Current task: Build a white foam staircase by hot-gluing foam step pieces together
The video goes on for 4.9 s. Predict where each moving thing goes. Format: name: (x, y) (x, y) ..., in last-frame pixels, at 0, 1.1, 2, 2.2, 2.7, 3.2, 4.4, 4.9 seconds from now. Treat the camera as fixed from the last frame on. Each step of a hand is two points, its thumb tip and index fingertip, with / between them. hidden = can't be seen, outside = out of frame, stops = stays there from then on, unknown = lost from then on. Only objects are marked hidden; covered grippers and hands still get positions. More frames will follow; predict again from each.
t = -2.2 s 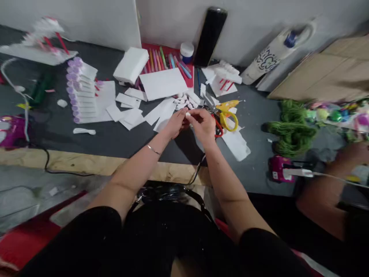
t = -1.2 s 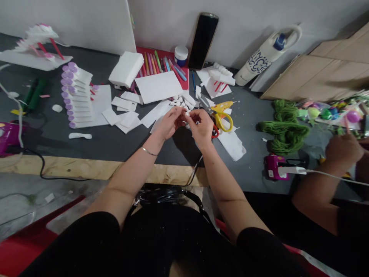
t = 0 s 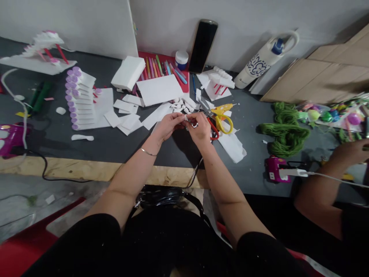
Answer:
left hand: (188, 117)/(184, 120) (187, 122)/(183, 124) (184, 120)/(181, 124) (182, 119)/(181, 123) (188, 121)/(186, 115) (187, 118)/(185, 112) (187, 117)/(183, 117) (184, 118)/(184, 117)

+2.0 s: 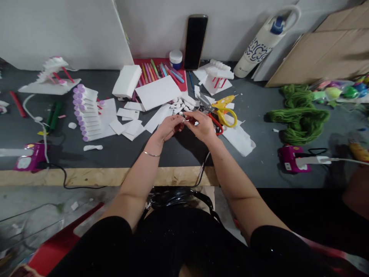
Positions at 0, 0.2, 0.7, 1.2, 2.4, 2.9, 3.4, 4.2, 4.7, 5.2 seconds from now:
left hand: (185, 119)/(182, 123) (183, 118)/(182, 123) (188, 119)/(186, 113) (187, 117)/(185, 111) (186, 116)/(184, 116) (184, 117)/(185, 116) (185, 116)/(187, 114) (187, 119)/(187, 115) (183, 113)/(183, 113) (182, 115)/(181, 115)
right hand: (183, 121)/(181, 117) (182, 122)/(179, 119) (186, 119)/(183, 115) (186, 117)/(181, 115) (187, 118)/(183, 118) (183, 119)/(185, 120) (185, 113)/(185, 120) (183, 112)/(189, 120) (186, 114)/(185, 115) (184, 116)/(181, 117)

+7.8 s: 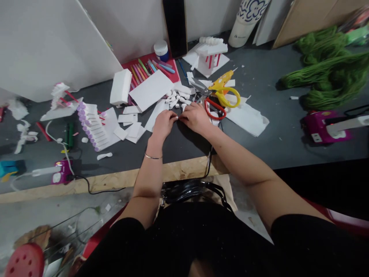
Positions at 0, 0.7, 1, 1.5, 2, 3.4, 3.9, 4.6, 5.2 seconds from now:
long white foam strip: (155, 115) (155, 115) (155, 115) (155, 115) (155, 115) hidden (146, 108) (174, 129) (171, 131)
left hand: (174, 119)/(177, 120) (175, 121)/(178, 117) (175, 119)/(179, 118) (176, 121)/(179, 115) (176, 122)/(178, 116) (159, 118)/(156, 117) (152, 114)/(153, 112) (182, 133)/(178, 124) (169, 129)/(172, 129)
right hand: (180, 118)/(178, 121) (181, 118)/(180, 121) (181, 119)/(179, 122) (189, 106)/(186, 108) (189, 106)/(185, 109) (188, 104)/(184, 106) (189, 101)/(185, 103) (184, 126)/(183, 126) (184, 124)/(181, 125)

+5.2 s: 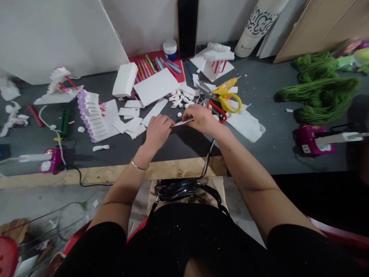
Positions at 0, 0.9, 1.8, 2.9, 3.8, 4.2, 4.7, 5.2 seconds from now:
long white foam strip: (180, 124) (178, 131) (178, 132) (176, 132) (178, 133) stops
left hand: (171, 126)/(174, 127) (166, 135)/(168, 137) (165, 137)/(160, 140) (189, 152)/(187, 138) (174, 153)/(172, 140) (168, 146)/(171, 140) (165, 138)/(165, 141) (164, 136)/(166, 137)
right hand: (186, 123)/(183, 124) (191, 131)/(191, 134) (193, 133)/(197, 133) (192, 132)/(189, 134) (180, 153)/(177, 137) (196, 146)/(192, 136) (195, 133)/(194, 139) (194, 131)/(193, 134)

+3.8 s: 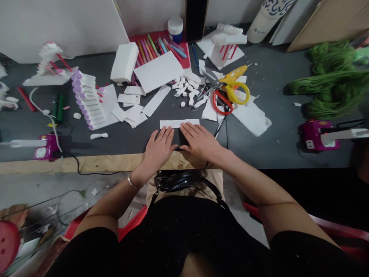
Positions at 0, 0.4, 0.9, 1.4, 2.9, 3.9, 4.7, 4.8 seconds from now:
left hand: (175, 144)/(173, 131) (168, 137)/(172, 131) (165, 128)/(165, 132) (164, 127)/(166, 128) (166, 126)/(165, 128) (165, 122)/(167, 122) (169, 121)/(170, 123) (171, 119)/(171, 121)
right hand: (180, 145)/(178, 128) (197, 138)/(194, 128) (197, 124)/(195, 131) (196, 122)/(195, 125) (193, 121)/(193, 128) (195, 119)/(195, 118) (186, 118)/(179, 114) (178, 120)/(175, 115)

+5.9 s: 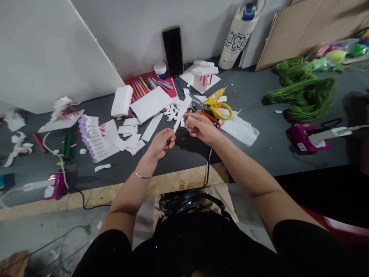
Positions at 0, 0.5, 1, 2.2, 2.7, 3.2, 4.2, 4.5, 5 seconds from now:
long white foam strip: (181, 115) (182, 126) stops
left hand: (176, 131)/(171, 135) (179, 134)/(181, 137) (183, 133)/(178, 139) (182, 133)/(178, 138) (180, 127)/(177, 139) (183, 130)/(181, 138) (181, 130)/(179, 141) (180, 129)/(178, 141) (182, 131)/(182, 139)
right hand: (186, 117)/(184, 118) (176, 127)/(185, 132) (177, 126)/(183, 134) (175, 129)/(179, 133) (174, 132)/(179, 138) (179, 124)/(182, 129) (176, 127)/(182, 132) (176, 127)/(180, 133) (178, 123)/(182, 128)

